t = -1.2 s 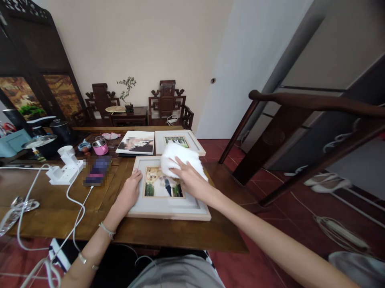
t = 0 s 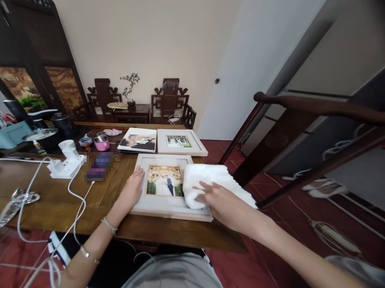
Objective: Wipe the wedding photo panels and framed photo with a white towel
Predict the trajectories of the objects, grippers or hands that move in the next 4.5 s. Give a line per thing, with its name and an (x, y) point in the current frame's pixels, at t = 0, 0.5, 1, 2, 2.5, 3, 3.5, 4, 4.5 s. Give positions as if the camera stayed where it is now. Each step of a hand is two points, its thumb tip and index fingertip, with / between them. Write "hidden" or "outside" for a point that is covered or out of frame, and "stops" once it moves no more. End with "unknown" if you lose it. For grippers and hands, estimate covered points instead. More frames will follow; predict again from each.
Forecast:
white towel: (211, 186) (198, 160) (204, 190) (191, 183) (193, 175) (190, 152) (190, 193) (182, 161) (177, 190)
left hand: (137, 181)/(147, 173) (136, 182)/(148, 174) (144, 179)/(148, 173) stops
right hand: (215, 201)/(198, 203) (198, 173)/(185, 170) (219, 210)/(192, 207) (198, 203)/(176, 198) (194, 194)/(178, 189) (197, 170)/(176, 164) (200, 216)/(172, 209) (182, 176)/(167, 169) (185, 213)/(158, 202)

